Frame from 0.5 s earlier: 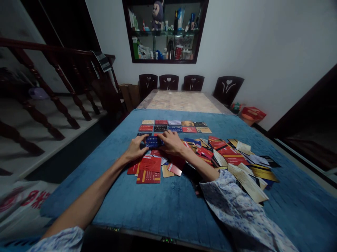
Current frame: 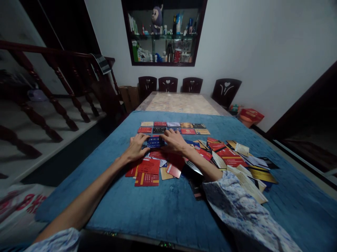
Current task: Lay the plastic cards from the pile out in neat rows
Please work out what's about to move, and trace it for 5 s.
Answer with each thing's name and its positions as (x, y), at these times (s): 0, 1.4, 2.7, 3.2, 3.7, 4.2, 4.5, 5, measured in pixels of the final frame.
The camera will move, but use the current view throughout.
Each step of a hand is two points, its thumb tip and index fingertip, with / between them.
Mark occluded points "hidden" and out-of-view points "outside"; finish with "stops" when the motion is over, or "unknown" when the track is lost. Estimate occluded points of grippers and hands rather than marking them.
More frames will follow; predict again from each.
blue card with white lettering: (154, 142) (174, 128) stops
left hand: (148, 148)/(151, 138) (169, 133)/(170, 129) (169, 134)/(171, 131) (168, 134)/(170, 131) (168, 132)/(170, 130) (161, 135)/(165, 135) (155, 140)/(159, 140) (152, 150)/(154, 150)
right hand: (162, 147)/(160, 138) (181, 134)/(179, 129) (180, 134)/(179, 132) (180, 134)/(179, 131) (180, 134)/(178, 130) (177, 133)/(174, 132) (172, 138)/(168, 138) (166, 153)/(164, 151)

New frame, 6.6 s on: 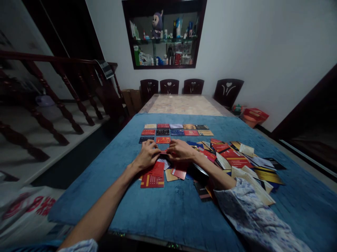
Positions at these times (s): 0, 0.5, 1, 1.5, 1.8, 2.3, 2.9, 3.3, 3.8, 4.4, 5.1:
red card with gold stripe: (163, 153) (163, 151) (163, 148) (162, 146) (160, 145) (160, 145) (160, 148) (161, 149) (160, 147) (161, 147) (162, 141)
left hand: (160, 154)/(162, 154) (156, 151)/(161, 151) (155, 148)/(159, 148) (158, 149)/(160, 146) (157, 149)/(158, 145) (150, 145)/(153, 141) (150, 150)/(155, 146) (152, 152)/(156, 145) (153, 151)/(156, 143) (156, 153)/(158, 142) (156, 147)/(160, 138)
right hand: (168, 155)/(168, 156) (168, 153)/(167, 152) (168, 151)/(167, 151) (166, 151)/(164, 150) (167, 147)/(165, 148) (167, 147)/(165, 146) (166, 149)/(163, 146) (166, 152)/(162, 144) (166, 150)/(163, 142) (168, 153)/(165, 141) (169, 147)/(169, 140)

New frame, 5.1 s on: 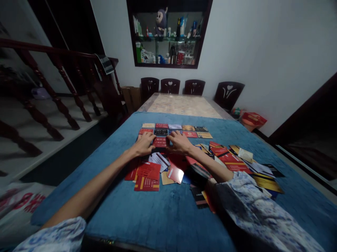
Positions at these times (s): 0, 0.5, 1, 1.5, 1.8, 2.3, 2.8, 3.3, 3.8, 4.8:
red card with gold stripe: (160, 141) (161, 133) (161, 127) stops
left hand: (153, 147)/(158, 139) (155, 137)/(158, 131) (156, 130)/(158, 125) stops
right hand: (167, 148)/(167, 141) (167, 138)/(168, 133) (167, 131)/(167, 127) (166, 128)/(165, 125) (166, 128)/(166, 127) (167, 129)/(166, 128) (166, 129)/(166, 127) (167, 128)/(165, 125) (167, 132)/(166, 134) (158, 159)/(156, 159)

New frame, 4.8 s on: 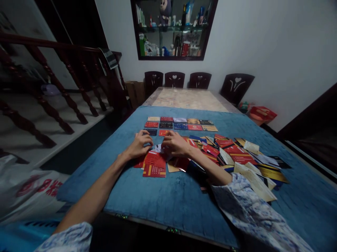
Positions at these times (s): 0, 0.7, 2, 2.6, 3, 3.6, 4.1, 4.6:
red card with gold emblem: hidden (164, 150) (160, 147) (159, 141) (161, 140) (160, 143) stops
left hand: (151, 146)/(152, 148) (153, 153)/(155, 153) (154, 146)/(155, 149) (150, 142)/(155, 142) (153, 144)/(157, 145) (155, 143)/(158, 141) (151, 143)/(154, 143) (151, 144)/(156, 139)
right hand: (164, 150)/(161, 149) (164, 155)/(160, 152) (167, 148)/(165, 147) (167, 141)/(166, 141) (165, 139)/(163, 137) (162, 142)/(160, 141) (167, 141)/(163, 139) (169, 143)/(163, 138)

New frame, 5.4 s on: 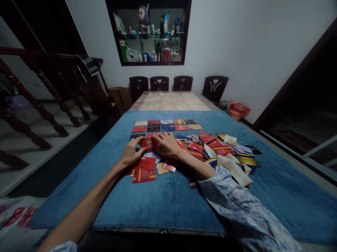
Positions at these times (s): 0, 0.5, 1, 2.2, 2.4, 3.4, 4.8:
red card with gold emblem: (148, 142) (157, 140) (172, 135) (181, 127) stops
left hand: (144, 148)/(145, 138) (152, 146)/(155, 135) (166, 141)/(169, 132) (178, 131)/(178, 128) (178, 130)/(178, 127) (176, 130)/(179, 127) (140, 146)/(145, 146)
right hand: (155, 147)/(152, 137) (165, 145)/(162, 135) (179, 140)/(176, 131) (187, 131)/(184, 126) (187, 131)/(184, 126) (186, 129)/(183, 126) (157, 142)/(156, 144)

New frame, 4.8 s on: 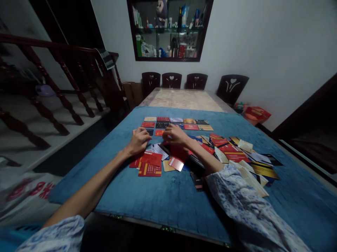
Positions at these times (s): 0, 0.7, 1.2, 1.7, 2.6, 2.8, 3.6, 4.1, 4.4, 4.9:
red card with gold stripe: (136, 162) (136, 162) (137, 157) (139, 153) (135, 148) (134, 149) (136, 143) (137, 144) (139, 144) (140, 140)
left hand: (148, 140)/(152, 141) (141, 154)/(144, 148) (141, 151)/(144, 149) (133, 149)/(145, 147) (130, 152)/(136, 144) (129, 153)/(135, 145) (129, 144)/(133, 144) (132, 146)/(136, 146) (132, 146)/(134, 147) (136, 144)/(139, 145)
right hand: (165, 138)/(164, 140) (146, 150)/(145, 150) (147, 151)/(147, 150) (148, 150)/(146, 149) (136, 157)/(141, 150) (137, 156)/(140, 150) (143, 141)/(143, 144) (147, 141)/(145, 142) (148, 144)/(146, 140) (148, 140)/(145, 139)

